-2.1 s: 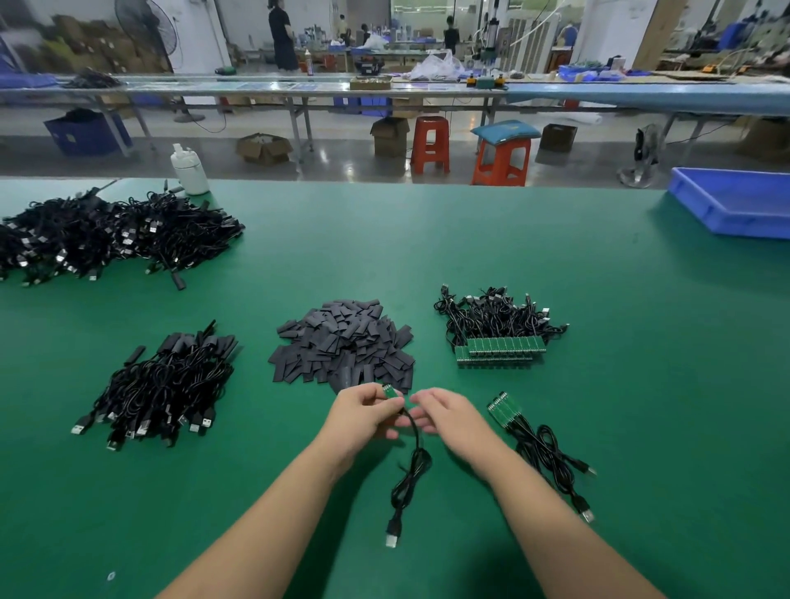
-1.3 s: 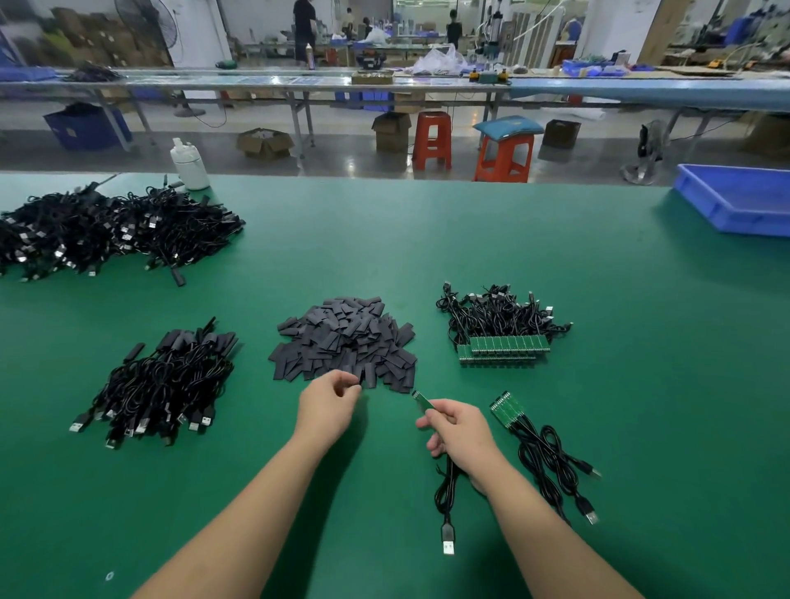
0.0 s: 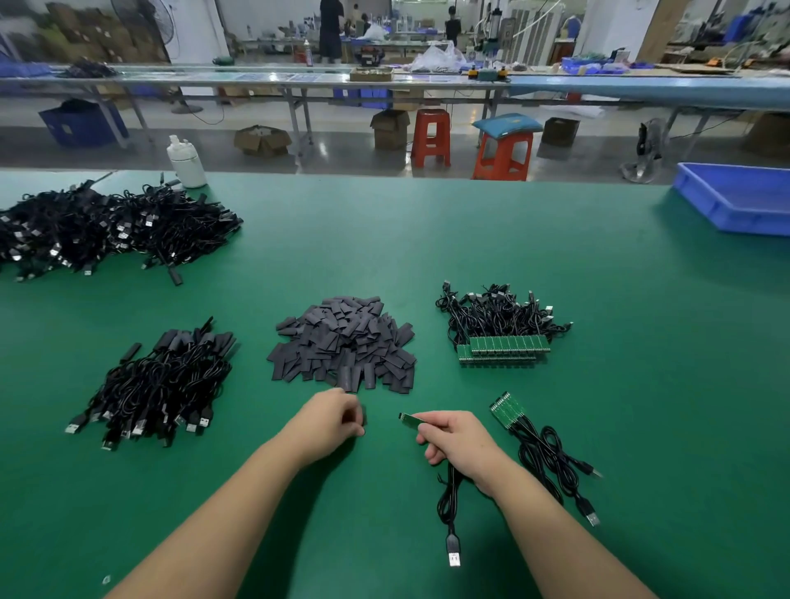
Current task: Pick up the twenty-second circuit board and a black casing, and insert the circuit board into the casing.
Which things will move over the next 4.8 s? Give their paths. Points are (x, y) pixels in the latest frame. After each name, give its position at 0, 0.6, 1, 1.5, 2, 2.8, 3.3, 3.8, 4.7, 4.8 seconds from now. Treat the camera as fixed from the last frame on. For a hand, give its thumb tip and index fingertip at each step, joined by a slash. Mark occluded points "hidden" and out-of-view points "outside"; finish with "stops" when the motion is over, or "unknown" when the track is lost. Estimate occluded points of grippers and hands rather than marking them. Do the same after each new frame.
small flat black casing: hidden (369, 428) (366, 425) (383, 433) (385, 433) (386, 433) (387, 435) (398, 437) (406, 436) (408, 436)
left hand: (362, 430)/(357, 426) (363, 430)/(368, 425) (368, 428)/(367, 421) (385, 436)/(391, 427) (388, 439)/(389, 423) (390, 440)/(389, 424) (390, 441)/(395, 427) (403, 443)/(406, 426) (410, 435)/(413, 429) (410, 435)/(414, 430)
right hand: (422, 428)/(410, 415) (418, 422)/(408, 429) (417, 429)/(405, 422) (414, 437)/(405, 425) (413, 439)/(405, 425) (415, 439)/(406, 425) (413, 441)/(405, 428) (412, 443)/(404, 429) (417, 437)/(412, 414) (419, 437)/(413, 412)

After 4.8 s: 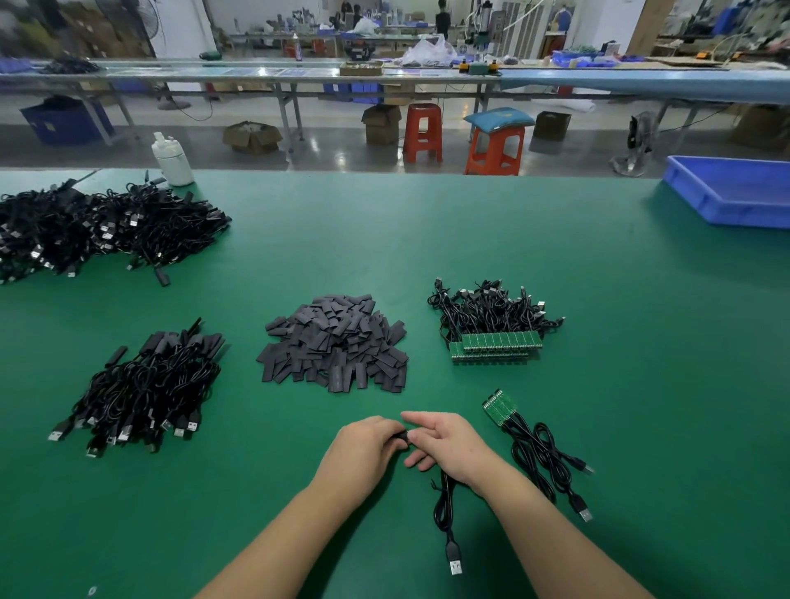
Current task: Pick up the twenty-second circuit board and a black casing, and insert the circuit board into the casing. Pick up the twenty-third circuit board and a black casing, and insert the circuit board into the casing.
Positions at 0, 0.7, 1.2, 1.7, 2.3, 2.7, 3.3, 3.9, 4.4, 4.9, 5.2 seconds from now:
black USB cable with circuit board: (446, 490) (446, 492) (431, 464) (396, 434) (164, 373) hidden hidden hidden hidden hidden hidden
black USB cable with circuit board: (523, 448) (523, 448) (523, 448) (523, 448) (523, 448) (523, 448) (529, 464) (417, 478) (420, 482) (389, 471) (386, 470)
black USB cable with circuit board: (544, 453) (544, 453) (544, 453) (544, 453) (544, 453) (544, 453) (546, 483) (447, 484) (447, 487) (543, 472) (547, 463)
black USB cable with circuit board: (544, 438) (544, 438) (544, 438) (544, 438) (544, 438) (544, 438) (505, 453) (464, 468) (464, 474) (498, 456) (517, 445)
small flat black casing: (400, 436) (405, 425) (446, 390) (402, 396) (177, 323) hidden hidden hidden hidden hidden hidden
left hand: (402, 435)/(406, 429) (404, 429)/(408, 407) (427, 443)/(408, 450) (402, 428)/(394, 434) (173, 385)/(160, 376) (287, 388)/(287, 365) (409, 432)/(411, 417) (432, 417)/(434, 417) (433, 415)/(427, 432) (380, 407)/(383, 416) (389, 409)/(392, 418)
right hand: (411, 437)/(406, 412) (411, 435)/(397, 415) (436, 404)/(429, 403) (428, 400)/(424, 398) (419, 415)/(414, 410) (415, 419)/(412, 413) (491, 408)/(496, 395) (440, 402)/(442, 400) (439, 402)/(440, 406) (489, 398)/(488, 408) (491, 377)/(493, 360)

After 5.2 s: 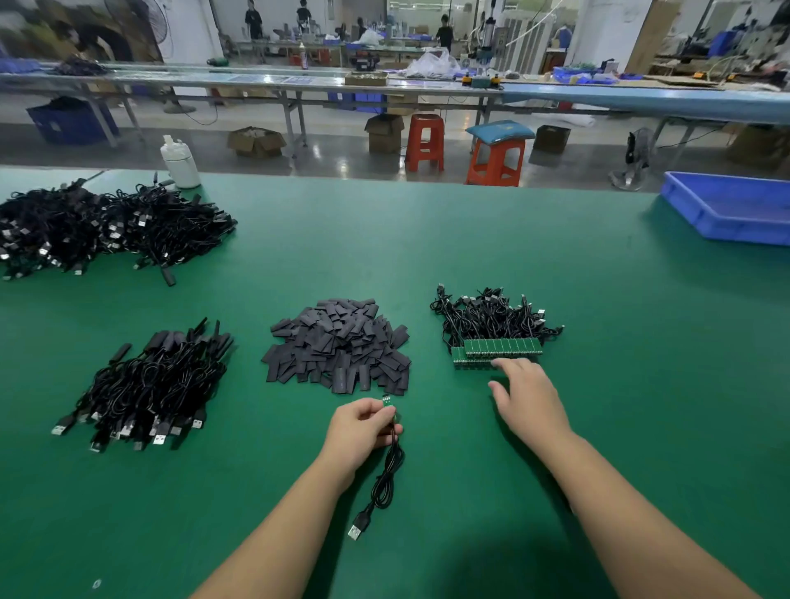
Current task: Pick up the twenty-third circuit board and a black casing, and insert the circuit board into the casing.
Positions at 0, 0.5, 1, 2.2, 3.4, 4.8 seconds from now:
black USB cable with circuit board: (389, 471) (448, 468) (457, 476) (457, 478) (452, 482) (454, 490)
black USB cable with circuit board: (518, 448) (550, 432) stops
small flat black casing: hidden hidden hidden (333, 371) (375, 431) (388, 438)
left hand: (392, 410)/(396, 419) (401, 405)/(400, 413) (342, 381)/(335, 359) (335, 372)/(330, 371) (374, 437)/(381, 421) (388, 438)/(393, 425)
right hand: (493, 381)/(494, 365) (408, 413)/(399, 414) (424, 419)/(413, 408) (422, 420)/(409, 416) (412, 425)/(399, 429) (410, 438)/(399, 439)

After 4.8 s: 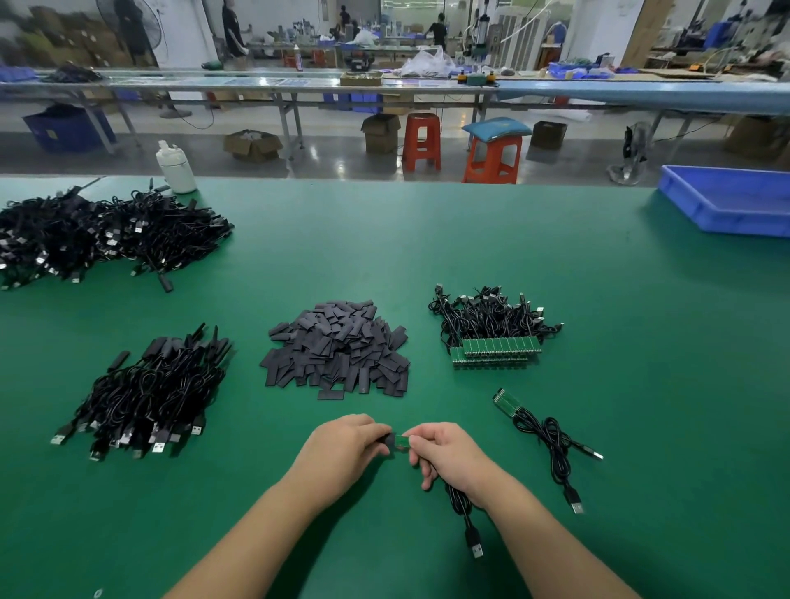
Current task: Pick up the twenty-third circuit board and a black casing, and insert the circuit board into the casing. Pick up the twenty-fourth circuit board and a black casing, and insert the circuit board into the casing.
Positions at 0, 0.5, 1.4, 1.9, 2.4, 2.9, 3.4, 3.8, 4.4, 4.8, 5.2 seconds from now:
black USB cable with circuit board: (456, 492) (456, 493) (440, 489) (440, 489) (443, 492) (440, 493) (439, 492) (435, 434) (422, 423) (249, 390) (178, 380)
black USB cable with circuit board: (555, 452) (555, 452) (555, 452) (555, 452) (555, 452) (555, 452) (555, 452) (555, 452) (555, 452) (539, 454) (523, 455)
black USB cable with circuit board: (551, 431) (551, 431) (551, 431) (551, 431) (551, 431) (551, 431) (551, 431) (551, 431) (551, 431) (551, 431) (532, 439)
small flat black casing: (388, 441) (391, 438) (394, 438) (392, 442) (397, 444) (397, 444) (400, 440) (441, 376) (441, 365) (267, 352) (230, 355)
left hand: (388, 440)/(392, 428) (391, 435)/(393, 429) (382, 456)/(389, 445) (391, 438)/(394, 429) (393, 441)/(399, 435) (380, 451)/(392, 441) (384, 446)/(394, 438) (408, 431)/(410, 428) (423, 449)/(413, 448) (265, 377)/(254, 378) (172, 385)/(157, 395)
right hand: (410, 440)/(399, 442) (411, 440)/(401, 438) (402, 438)/(394, 457) (400, 441)/(394, 457) (403, 444)/(393, 454) (402, 443)/(393, 454) (404, 440)/(399, 457) (441, 395)/(424, 405) (437, 387)/(413, 387) (487, 396)/(502, 375) (486, 405)/(486, 411)

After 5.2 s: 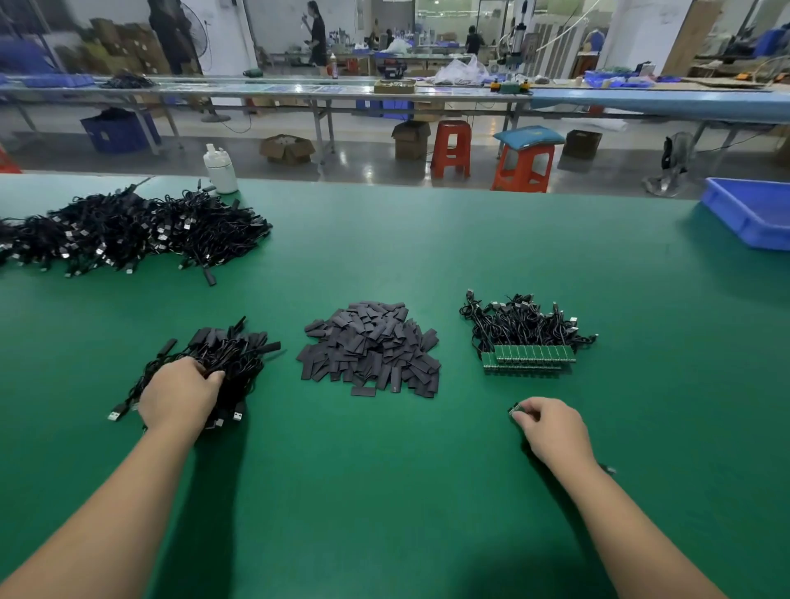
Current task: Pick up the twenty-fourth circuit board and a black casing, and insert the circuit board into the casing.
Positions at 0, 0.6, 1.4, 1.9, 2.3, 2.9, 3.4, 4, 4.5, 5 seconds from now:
black USB cable with circuit board: (555, 463) (517, 474) (449, 465) (449, 463) (445, 457) (403, 458) (435, 470) (481, 483) (482, 489) (486, 492)
black USB cable with circuit board: (567, 447) (524, 458) (464, 446) (464, 443) (462, 439) (525, 442) (529, 444) stops
small flat black casing: (270, 347) (239, 328) hidden hidden hidden hidden hidden hidden hidden hidden
small flat black casing: (363, 392) (363, 392) (363, 392) (363, 392) (363, 392) (363, 392) (363, 392) (363, 392) (364, 402) (380, 414)
left hand: (217, 372)/(203, 381) (222, 365)/(193, 361) (450, 400)/(452, 399) (446, 395)/(449, 402) (438, 394)/(435, 407) (385, 403)/(380, 417) (410, 408)/(411, 416) (427, 410)/(427, 414) (362, 415)/(362, 407) (377, 414)/(373, 414)
right hand: (517, 411)/(517, 418) (497, 400)/(495, 404) (453, 395)/(449, 393) (451, 388)/(451, 392) (458, 387)/(457, 405) (518, 392)/(506, 397) (475, 402)/(466, 395) (441, 422)/(431, 428) (441, 430)/(430, 439) (438, 433)/(428, 446)

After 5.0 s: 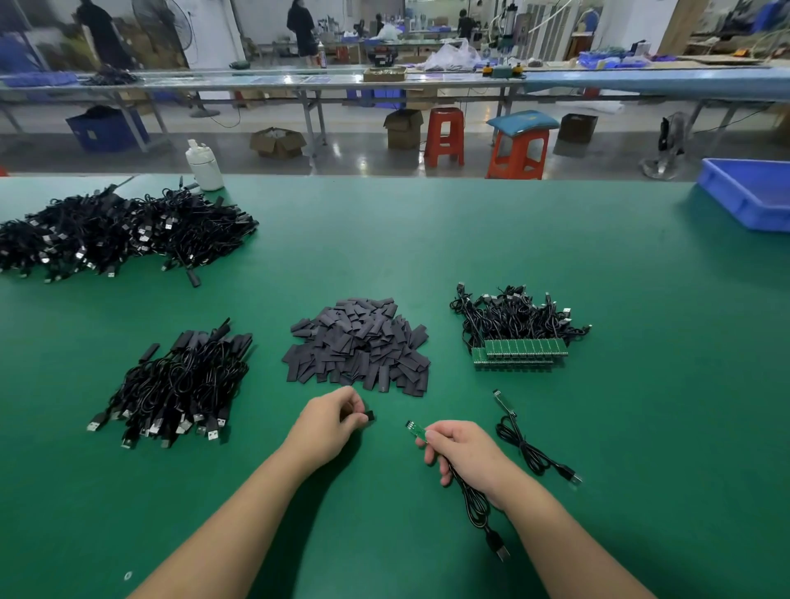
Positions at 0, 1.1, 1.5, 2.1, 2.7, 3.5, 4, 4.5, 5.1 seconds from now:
small flat black casing: (367, 415) (376, 428) (393, 429) (394, 431) (398, 437) (398, 444) (411, 447) (412, 449) (418, 448)
left hand: (363, 415)/(359, 416) (371, 423)/(377, 419) (385, 430)/(392, 418) (387, 430)/(395, 422) (395, 440)/(402, 432) (397, 443)/(399, 440) (409, 447)/(410, 438) (410, 448)/(412, 442) (411, 453)/(414, 439)
right hand: (426, 433)/(416, 447) (425, 435)/(415, 452) (426, 433)/(416, 451) (425, 434)/(416, 451) (421, 443)/(411, 447) (414, 452)/(409, 443) (416, 456)/(411, 445) (422, 450)/(416, 425) (427, 450)/(407, 438)

